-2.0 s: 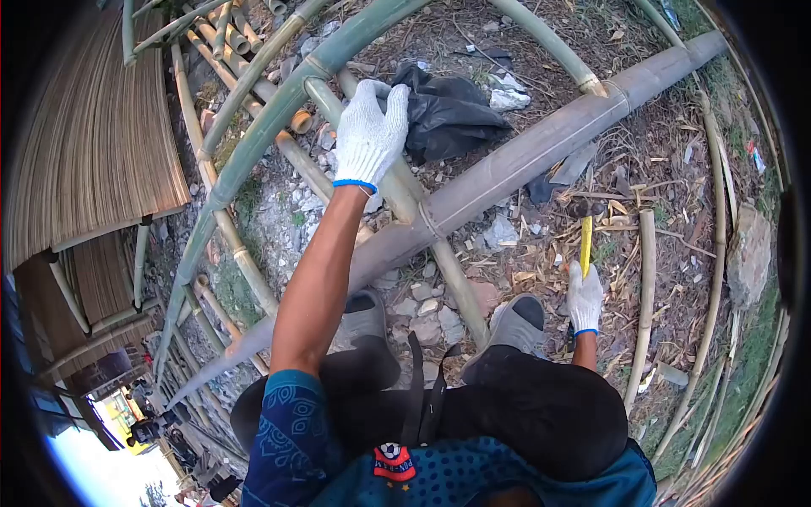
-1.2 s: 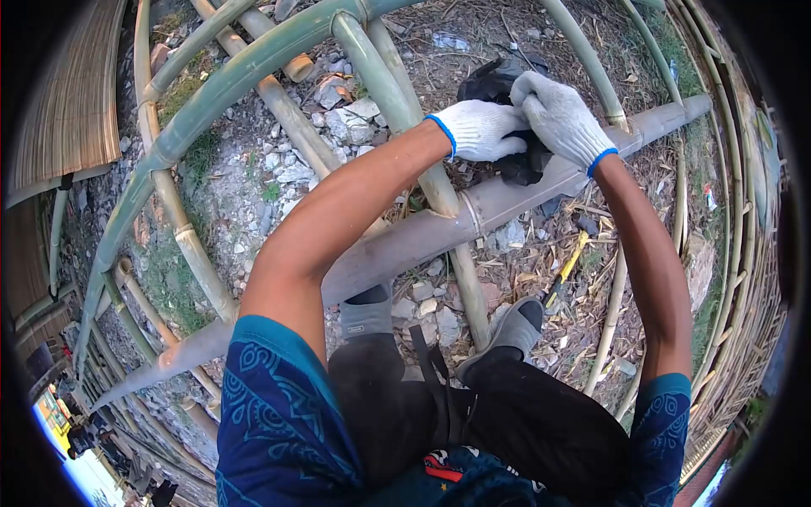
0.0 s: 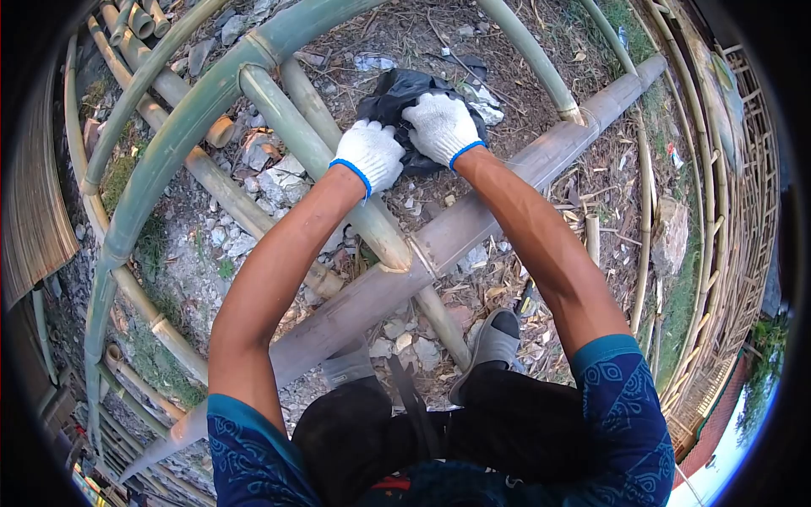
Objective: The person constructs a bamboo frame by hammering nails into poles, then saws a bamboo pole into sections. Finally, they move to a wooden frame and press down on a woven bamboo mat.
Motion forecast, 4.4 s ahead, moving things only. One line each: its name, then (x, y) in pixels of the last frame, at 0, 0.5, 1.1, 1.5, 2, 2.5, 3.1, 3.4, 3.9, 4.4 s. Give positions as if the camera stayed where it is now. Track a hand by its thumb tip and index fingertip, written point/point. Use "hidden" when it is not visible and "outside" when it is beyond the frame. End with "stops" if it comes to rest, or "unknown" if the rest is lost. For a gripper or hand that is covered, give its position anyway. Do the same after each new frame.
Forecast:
yellow-handled hammer: (527, 294) (527, 294) (527, 294) (527, 294) (557, 266) (502, 47) (279, 66) (281, 54) (270, 75) (279, 73)
black plastic bag of nails: (405, 112) (410, 111) (431, 129) stops
left hand: (394, 162)/(391, 157) (399, 118)/(397, 117) (420, 103)/(409, 101) (292, 70)/(282, 44) (223, 58)/(224, 50) (233, 64)/(229, 58) (234, 63)/(231, 58) (233, 62)/(228, 58) (184, 86)/(158, 63) (184, 83)/(171, 60)
right hand: (417, 124)/(415, 122) (427, 126)/(426, 122) (422, 123)/(422, 111) (573, 222)/(572, 219) (550, 282)/(551, 282) (481, 131)/(480, 118) (302, 117)/(316, 111) (303, 105)/(321, 98) (304, 107)/(317, 100) (314, 99)/(335, 99)

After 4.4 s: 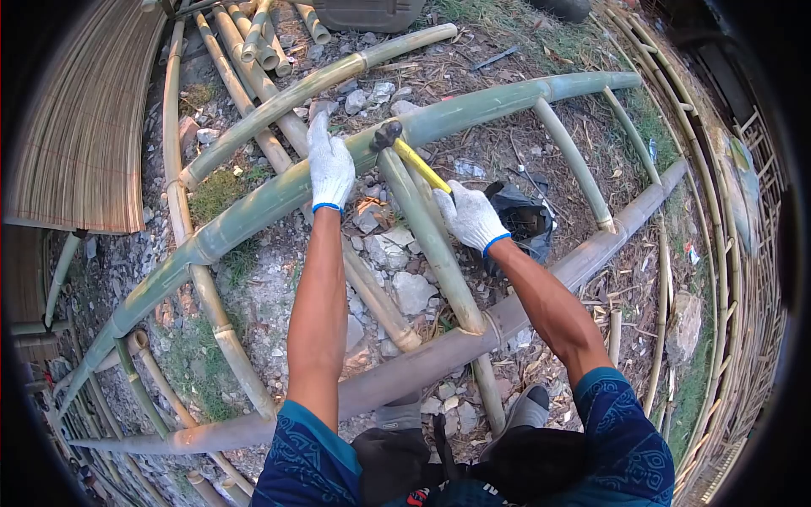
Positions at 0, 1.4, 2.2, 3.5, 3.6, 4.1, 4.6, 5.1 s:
yellow-handled hammer: (417, 162) (433, 155) (423, 159) (450, 195) (450, 195) (450, 195) (351, 94) (328, 102)
left hand: (334, 137)/(324, 111) (323, 129)/(318, 114) (328, 133)/(317, 114) (327, 133)/(316, 116) (326, 132)/(315, 116) (326, 133)/(315, 117) (353, 157)/(336, 149) (416, 178)/(391, 174)
right hand: (439, 191)/(449, 194) (451, 177)/(447, 208) (446, 175)/(439, 205) (372, 144)/(372, 135) (373, 144)/(372, 134) (448, 103)/(467, 104) (385, 98)/(358, 73) (343, 100)/(328, 111)

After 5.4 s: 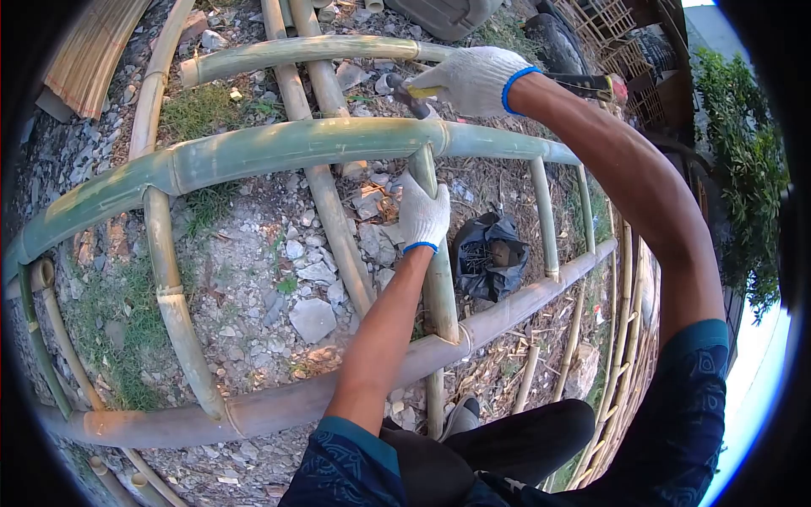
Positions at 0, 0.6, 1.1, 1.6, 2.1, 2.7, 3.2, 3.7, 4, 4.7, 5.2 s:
yellow-handled hammer: (437, 89) (467, 105) (436, 126) (464, 154) (481, 153) (496, 254) (531, 347) (524, 384) (517, 389) (511, 394) (505, 400)
left hand: (442, 183)/(412, 168) (443, 185)/(411, 169) (442, 185)/(410, 168) (444, 185)/(411, 169) (447, 213)/(418, 202) (449, 134)/(439, 122) (430, 132)/(427, 122) (433, 137)/(424, 132) (433, 135)/(414, 124) (440, 140)/(431, 131) (427, 134)/(414, 125)
right hand: (451, 90)/(421, 86) (442, 116)/(420, 114) (456, 130)/(429, 125) (487, 164)/(474, 142) (488, 170)/(493, 156) (503, 269)/(497, 274) (546, 360)/(538, 366) (541, 395)/(532, 398) (536, 398)/(525, 404) (532, 403)/(521, 408) (525, 405)/(513, 412)

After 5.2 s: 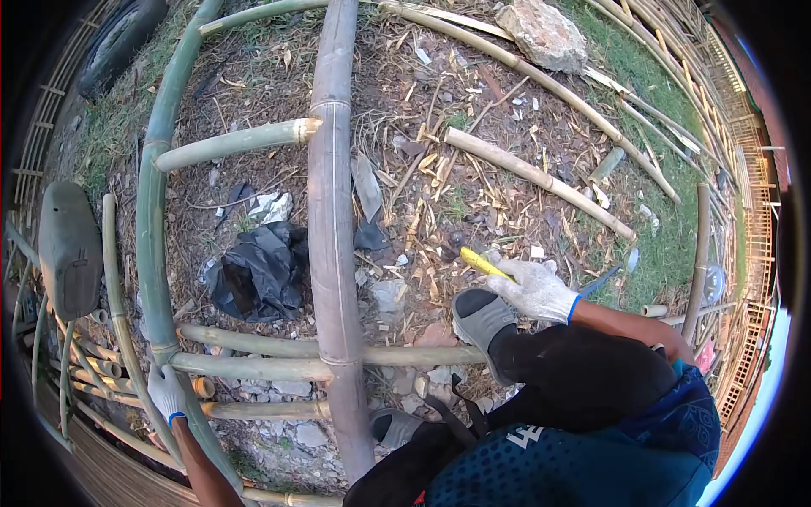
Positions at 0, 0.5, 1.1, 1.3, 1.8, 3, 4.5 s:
yellow-handled hammer: (484, 265) (462, 277) (477, 280) (479, 284) (470, 285) (470, 290) (475, 289)
right hand: (489, 282)/(497, 284) (469, 294)/(476, 293) (484, 297)/(493, 301) (485, 300)/(492, 301) (479, 303)/(489, 306) (482, 306)/(492, 311) (473, 302)/(482, 304)

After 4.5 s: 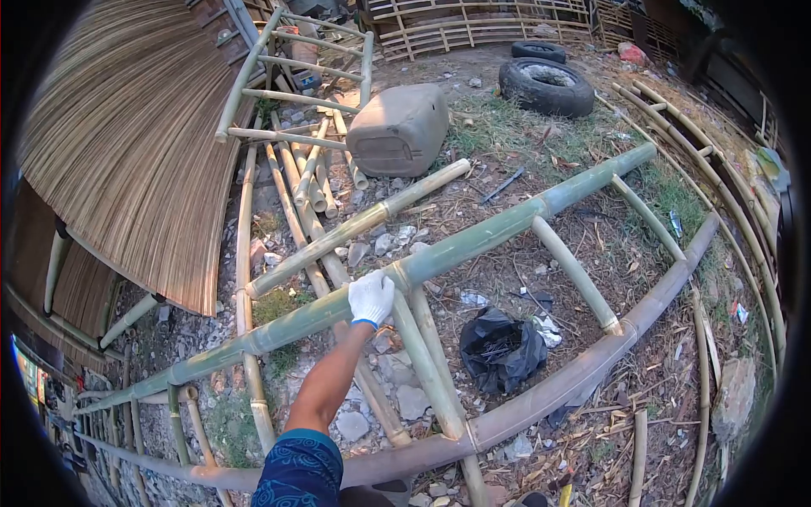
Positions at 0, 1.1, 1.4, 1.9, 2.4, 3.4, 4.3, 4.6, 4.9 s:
yellow-handled hammer: (565, 494) outside (573, 506) (569, 491) (566, 499) (566, 499) (457, 349) (419, 332) (408, 306)
left hand: (388, 279)/(383, 282) (380, 276)/(378, 273) (383, 284)/(378, 283) (438, 267)/(429, 265) (503, 273)/(496, 268) (491, 338)/(489, 336) (375, 277)/(375, 273) stops
right hand: (559, 498)/(552, 505) outside outside (564, 504)/outside outside outside (451, 366)/(465, 365) (412, 347)/(425, 342) (409, 320)/(419, 315)

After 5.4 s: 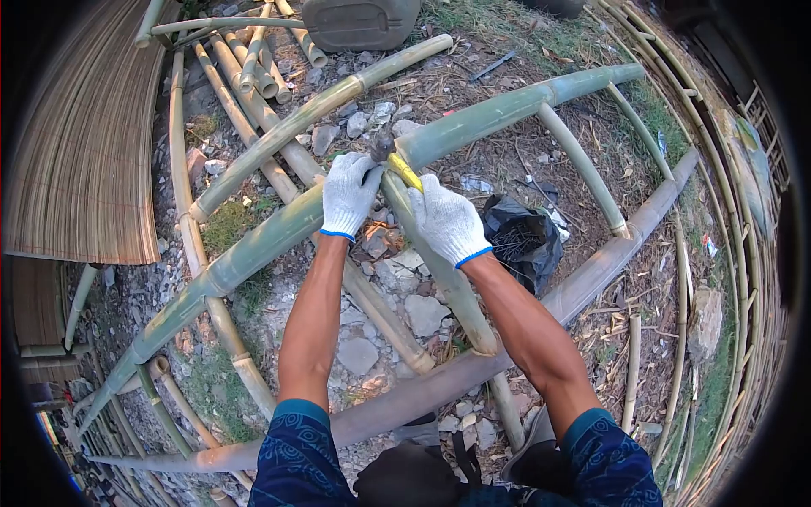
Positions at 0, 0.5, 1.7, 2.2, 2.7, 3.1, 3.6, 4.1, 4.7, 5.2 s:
yellow-handled hammer: (405, 172) (416, 181) (405, 168) (542, 234) (635, 356) (637, 389) (626, 393) (656, 370) (645, 333) (627, 332)
black plastic bag of nails: (521, 243) (521, 243) (521, 243) (521, 243) (528, 247) (500, 240) (495, 242) (519, 251) (505, 252) (499, 249)
left hand: (379, 170)/(375, 164) (346, 166)/(349, 138) (324, 147)/(324, 125) (358, 156)/(344, 141) (510, 246)/(504, 241) (491, 233)/(477, 232) (488, 246)/(480, 241) (505, 236)/(494, 231) (494, 240)/(478, 239) (488, 239)/(472, 236)
right hand: (414, 194)/(424, 190) (421, 198)/(432, 195) (416, 179)/(430, 173) (551, 256)/(562, 255) (635, 372)/(633, 370) (634, 402)/(632, 404) (619, 401)/(616, 404) (653, 380)/(650, 380) (643, 345)/(641, 347) (624, 344)/(617, 352)

